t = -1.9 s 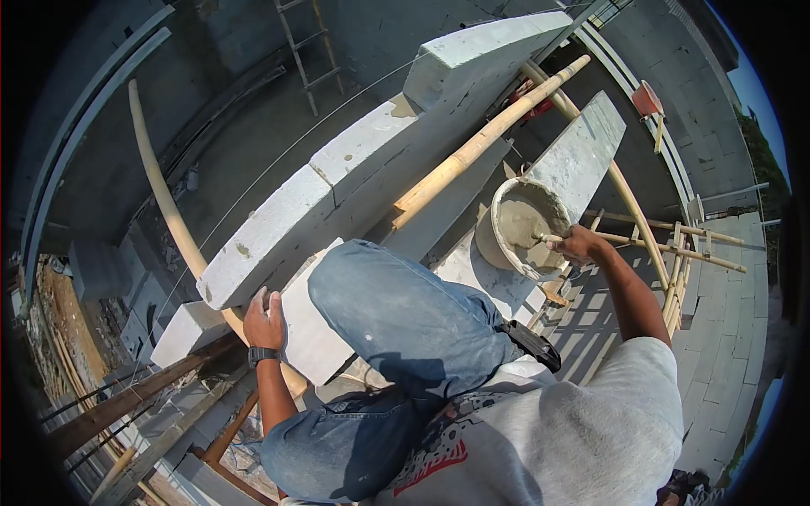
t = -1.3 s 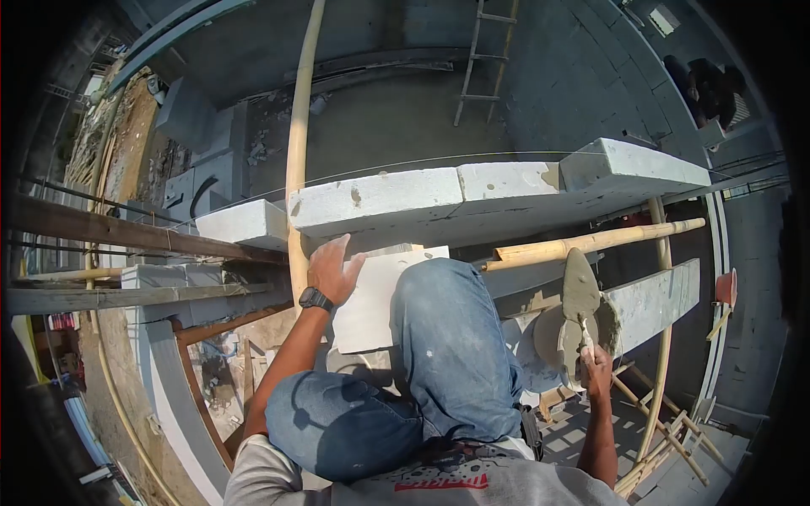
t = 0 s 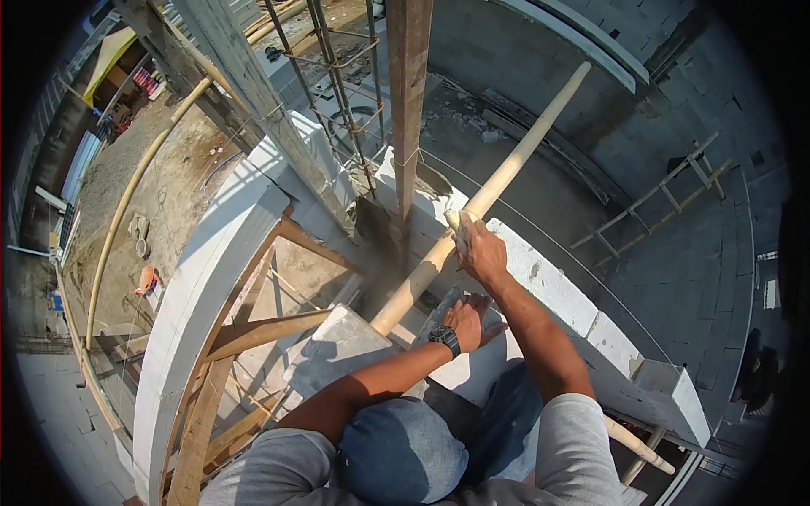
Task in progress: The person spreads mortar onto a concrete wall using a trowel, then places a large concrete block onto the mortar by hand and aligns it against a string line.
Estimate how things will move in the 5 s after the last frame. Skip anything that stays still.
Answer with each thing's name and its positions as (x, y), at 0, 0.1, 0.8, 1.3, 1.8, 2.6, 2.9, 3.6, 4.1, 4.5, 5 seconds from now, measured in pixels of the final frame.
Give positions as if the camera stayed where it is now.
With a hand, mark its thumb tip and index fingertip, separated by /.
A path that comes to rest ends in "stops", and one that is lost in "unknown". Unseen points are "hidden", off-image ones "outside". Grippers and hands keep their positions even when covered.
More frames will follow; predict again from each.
pointed masonry trowel with a pale handle: (440, 196) (441, 201) (612, 382) (553, 499) outside (530, 258) (523, 258) (613, 466) (547, 492) outside (567, 309)
left hand: (503, 327)/(487, 297) (502, 326)/(485, 299) (505, 328)/(494, 307) (505, 313)/(486, 308) (505, 315)/(490, 311) (505, 317)/(484, 305) (506, 316)/(485, 305) (505, 314)/(486, 309) (510, 317)/(492, 312) stops
right hand: (457, 240)/(462, 215) (459, 242)/(463, 217) (597, 433)/(605, 425) outside outside (543, 307)/(553, 291) (536, 305)/(546, 286) (587, 503)/(594, 499) (540, 500)/(537, 503) outside (582, 362)/(575, 357)

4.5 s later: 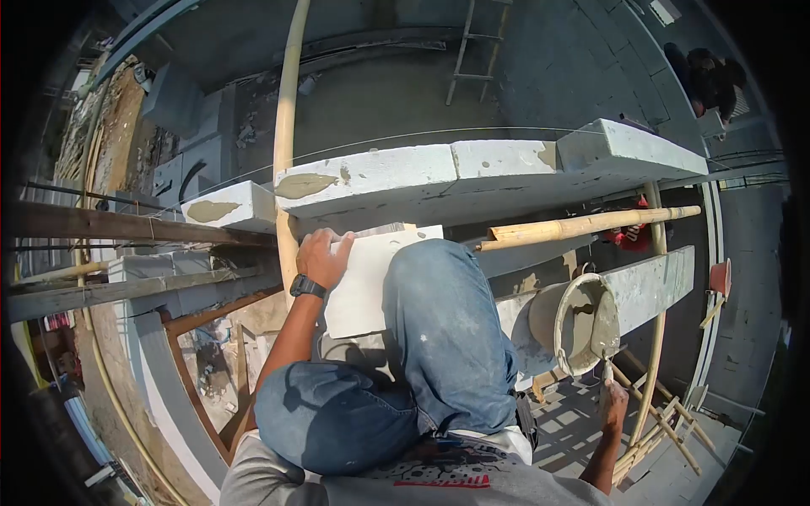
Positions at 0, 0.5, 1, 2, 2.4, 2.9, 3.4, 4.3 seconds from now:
pointed masonry trowel with a pale handle: (606, 336) (383, 183) (227, 201) (221, 208) (217, 205) (245, 202) (294, 188) (303, 191)
right hand: (611, 379)/(603, 389) (439, 216)/(438, 213) (259, 209)/(268, 193) (236, 199)/(248, 202) (236, 192)/(253, 194) (273, 197)/(288, 200) (338, 196)/(346, 185) (335, 203)/(353, 213)

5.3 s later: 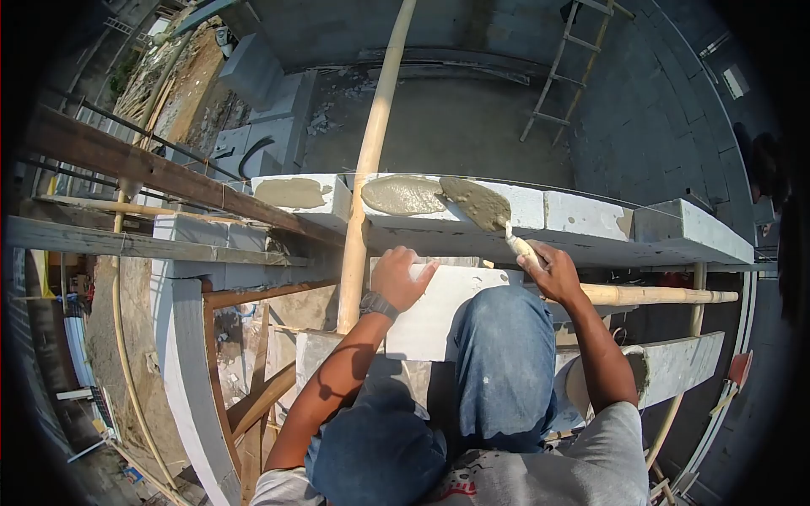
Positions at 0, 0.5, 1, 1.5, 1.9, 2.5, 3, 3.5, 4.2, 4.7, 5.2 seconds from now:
pointed masonry trowel with a pale handle: (489, 211) (486, 207) (494, 228) (504, 222) (626, 297) (607, 396) (604, 400) (640, 392) (518, 204) (511, 211) (653, 334)
left hand: (434, 267)/(414, 266) (435, 266)/(415, 267) (434, 267)/(415, 267) (434, 267)/(418, 267) (432, 267)/(416, 268) (433, 265)/(414, 265) (443, 256)/(409, 254) (440, 291)/(420, 263) (512, 286)/(490, 266) (510, 286)/(492, 269) (522, 269)/(493, 267)
right hand: (521, 260)/(524, 241) (516, 255)/(522, 234) (528, 257)/(528, 266) (535, 256)/(532, 263) (632, 350)/(629, 349) (611, 411)/(622, 413) (606, 409)/(600, 420) (636, 438)/(626, 434) (550, 242)/(550, 221) (546, 254)/(547, 233) (647, 391)/(654, 379)

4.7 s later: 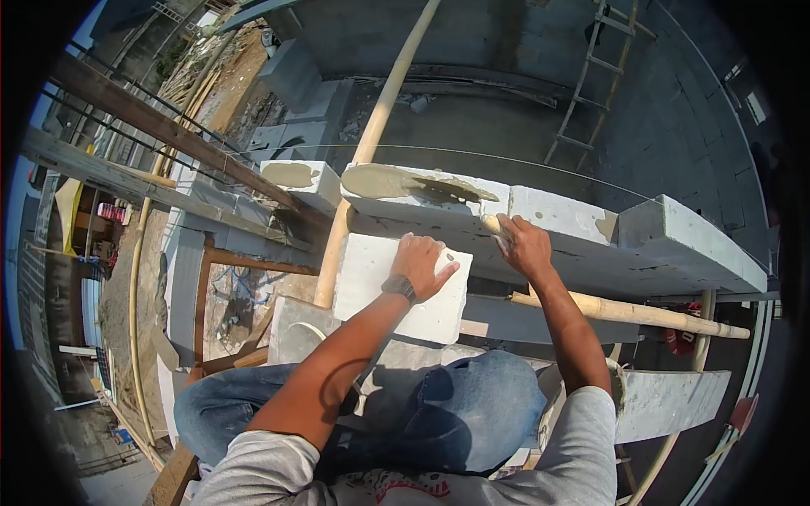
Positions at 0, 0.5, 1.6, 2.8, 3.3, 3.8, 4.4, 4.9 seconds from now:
pointed masonry trowel with a pale handle: (464, 196) (621, 341) (620, 385) (541, 211) (449, 198) (512, 227) (612, 323) (572, 422)
left hand: (454, 266)/(440, 249) (468, 250)/(444, 249) (484, 274)/(474, 250) (420, 261)/(405, 239) (422, 258)/(406, 242) (421, 257)/(406, 242) (434, 254)/(419, 239) (493, 281)/(485, 258)
right hand: (501, 242)/(500, 220) (607, 408)/(619, 396) (610, 449)/(609, 442) (562, 258)/(567, 236) (459, 234)/(473, 243) (513, 263)/(521, 275) (601, 372)/(596, 373) (564, 438)/(569, 446)

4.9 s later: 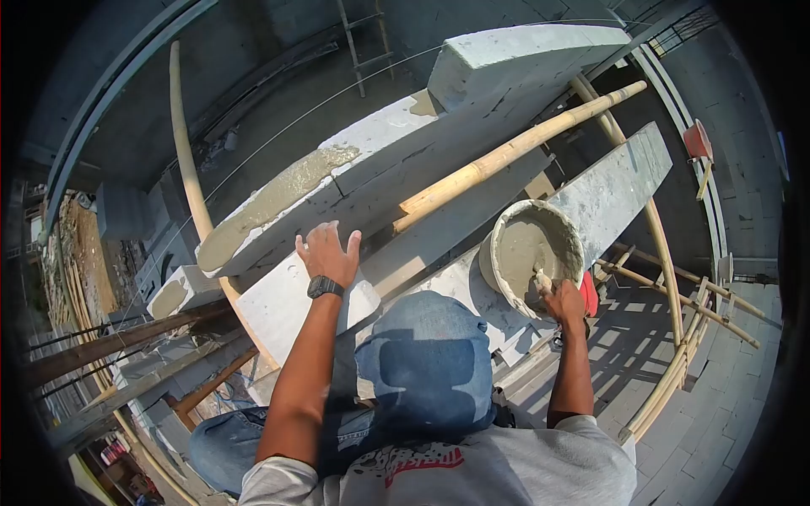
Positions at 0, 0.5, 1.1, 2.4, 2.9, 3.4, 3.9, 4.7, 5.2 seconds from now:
pointed masonry trowel with a pale handle: (539, 275) (575, 238) (368, 139) (413, 132) (360, 169) (375, 156) (353, 185) (425, 126) (425, 128)
right hand: (545, 292)/(557, 294) (595, 286)/(592, 293) (366, 174)/(359, 185) (421, 157)/(435, 168) (391, 203)/(404, 190) (397, 187)/(405, 193) (386, 217)/(396, 209) (439, 162)/(455, 159) (434, 160)/(445, 168)

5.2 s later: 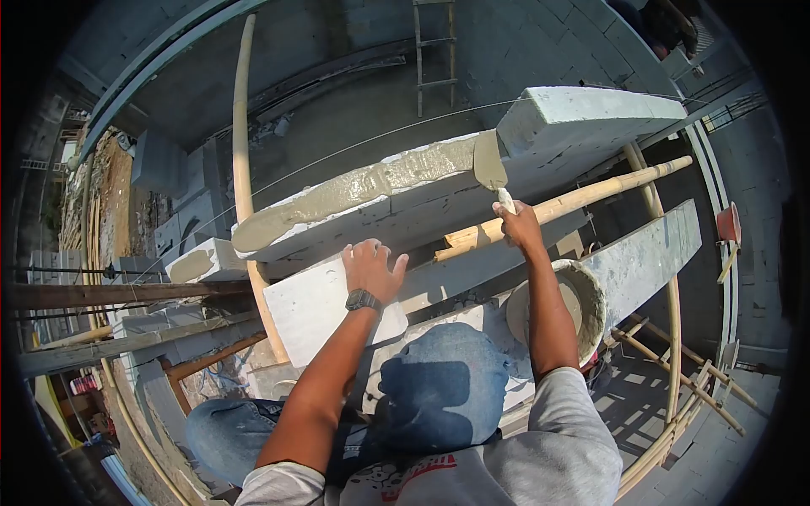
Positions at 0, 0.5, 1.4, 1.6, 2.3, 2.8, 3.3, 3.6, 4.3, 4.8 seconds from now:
pointed masonry trowel with a pale handle: (491, 170) (583, 294) (587, 258) (522, 170) (540, 126) (535, 115) (620, 135) (608, 308) (558, 349) (558, 349)
left hand: (403, 259)/(387, 254) (405, 261)/(389, 254) (405, 252)/(387, 249) (406, 252)/(386, 249) (406, 251)/(390, 250) (406, 251)/(390, 250) (404, 252)/(389, 250) (406, 255)/(388, 249) (444, 268)/(434, 247) (395, 258)/(380, 250)
right hand: (493, 203)/(501, 213) (593, 347)/(603, 333) (606, 324)/(608, 309) (549, 215)/(544, 216) (590, 155)/(575, 161) (586, 149)/(578, 142) (656, 180)/(657, 153) (634, 352)/(641, 332) (592, 413)/(580, 396) (603, 377)/(586, 373)

